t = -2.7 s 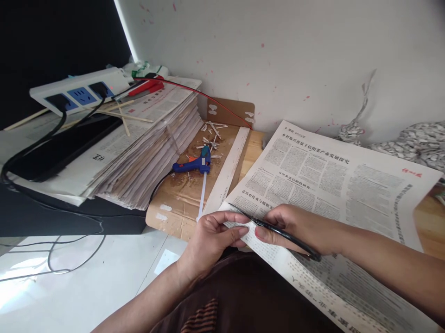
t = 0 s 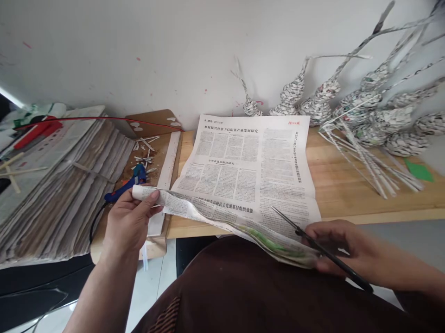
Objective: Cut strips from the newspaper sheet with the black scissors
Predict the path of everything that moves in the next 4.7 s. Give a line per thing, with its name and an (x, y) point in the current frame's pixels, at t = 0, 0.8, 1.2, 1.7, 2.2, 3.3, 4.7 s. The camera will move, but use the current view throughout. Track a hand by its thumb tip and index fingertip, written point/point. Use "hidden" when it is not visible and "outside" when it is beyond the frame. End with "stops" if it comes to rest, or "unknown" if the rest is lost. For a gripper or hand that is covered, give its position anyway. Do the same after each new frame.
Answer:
black scissors: (321, 250) (267, 207) (244, 209) (243, 206) (243, 211) (247, 209) (253, 256)
long newspaper strip: (226, 222) (215, 217) (204, 220) (207, 207) (212, 187) (222, 195) (198, 159)
left hand: (161, 193)/(151, 188) (158, 191)/(148, 189) (138, 183)/(124, 180) (199, 183)/(206, 173) (226, 191)/(226, 173) (229, 171)/(224, 170) (195, 146)/(204, 147)
right hand: (310, 267)/(318, 259) (264, 225)/(271, 214) (238, 232)/(248, 216) (229, 236)/(239, 216) (231, 223)/(234, 221) (226, 224)/(240, 214) (243, 266)/(242, 267)

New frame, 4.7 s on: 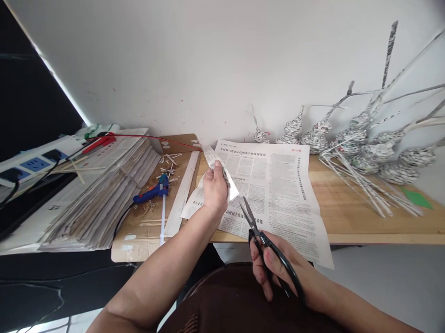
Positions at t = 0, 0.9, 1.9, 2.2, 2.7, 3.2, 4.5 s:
black scissors: (266, 248) (261, 237) (264, 238) (265, 237) (277, 241) (278, 246) (283, 243)
long newspaper strip: (219, 171) (225, 178) (231, 185) (232, 185) (232, 191) (236, 196) (244, 206)
left hand: (218, 160)/(224, 162) (221, 168)/(230, 169) (232, 179)/(241, 187) (233, 180)/(242, 186) (237, 192)/(238, 194) (240, 196)/(241, 197) (247, 204)/(246, 203)
right hand: (259, 249)/(256, 263) (257, 230)/(248, 249) (264, 220)/(248, 250) (262, 222)/(252, 250) (270, 226)/(273, 256) (272, 227)/(264, 258) (273, 228)/(275, 259)

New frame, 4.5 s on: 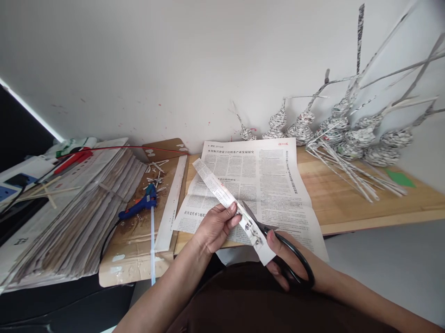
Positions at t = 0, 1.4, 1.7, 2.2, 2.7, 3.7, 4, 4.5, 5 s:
black scissors: (275, 244) (273, 243) (274, 243) (270, 242) (270, 241) (272, 239) (268, 238) (264, 234) (263, 226)
long newspaper strip: (234, 208) (241, 215) (243, 215) (244, 223) (249, 228) (251, 234) (247, 235) (242, 235) (243, 227)
left hand: (237, 206)/(237, 205) (237, 205)/(238, 204) (237, 201)/(238, 201) (236, 200)/(237, 199) (243, 205)/(241, 205) (239, 199)/(240, 202) (233, 195)/(237, 198) (235, 196)/(235, 197) (237, 194)/(234, 197)

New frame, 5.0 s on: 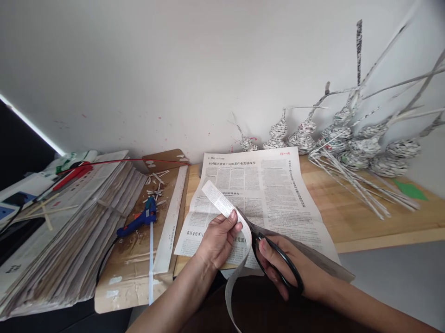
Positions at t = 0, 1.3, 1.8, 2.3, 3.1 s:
black scissors: (267, 250) (254, 240) (256, 242) stops
long newspaper strip: (246, 248) (228, 250) (218, 254) (215, 284) (215, 285)
left hand: (238, 211)/(236, 213) (229, 203)/(228, 206) (234, 208)/(232, 211) (236, 210)/(235, 215) (238, 213)/(238, 216)
right hand: (256, 238)/(266, 267) (243, 230)/(256, 255) (246, 228)/(251, 257) (245, 236)/(253, 264) (245, 238)/(253, 260)

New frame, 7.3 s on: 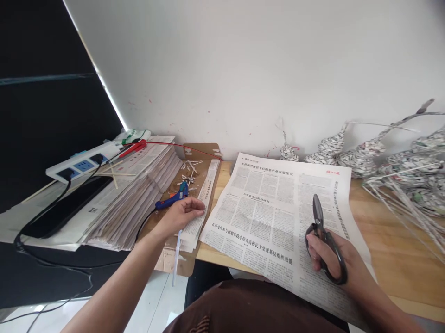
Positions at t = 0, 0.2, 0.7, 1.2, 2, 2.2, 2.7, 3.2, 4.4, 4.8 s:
black scissors: (323, 240) (322, 241) (351, 237) (390, 237) (399, 244) stops
newspaper sheet: (282, 217) (282, 217) (282, 220) (282, 222) (286, 221) (286, 224) (285, 223) (285, 221) (278, 208) (278, 205)
left hand: (205, 214)/(203, 210) (205, 213)/(204, 210) (238, 273)/(247, 242) (250, 271)/(261, 251) (258, 278)/(257, 243) (246, 276)/(246, 236) (248, 279)/(243, 246) (252, 275)/(248, 245) (246, 248)/(251, 249) (246, 244)/(244, 246)
right hand: (307, 234)/(316, 256) (306, 234)/(315, 252) (348, 244)/(358, 254) (397, 246)/(403, 248) (336, 302)/(312, 279) (337, 302)/(312, 278) (342, 300)/(314, 278) (341, 301)/(319, 277) (340, 279)/(321, 267) (317, 263)/(320, 270)

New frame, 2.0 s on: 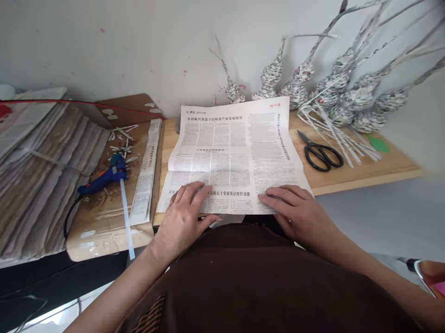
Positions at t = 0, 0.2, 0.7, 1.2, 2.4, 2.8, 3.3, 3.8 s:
newspaper sheet: (235, 159) (235, 161) (235, 160) (235, 159) (227, 149) (227, 146) (226, 154) (227, 156)
left hand: (218, 215)/(212, 188) (208, 218)/(200, 185) (209, 220)/(199, 195) (212, 215)/(205, 193) (203, 196)/(208, 195) (203, 193)/(202, 195) (196, 203)/(206, 198) (195, 206)/(207, 198)
right hand: (277, 207)/(261, 199) (278, 207)/(261, 198) (281, 204)/(262, 198) (281, 205)/(266, 195) (280, 191)/(267, 188) (264, 186)/(267, 191) (262, 208)/(260, 179) (250, 238)/(238, 234)

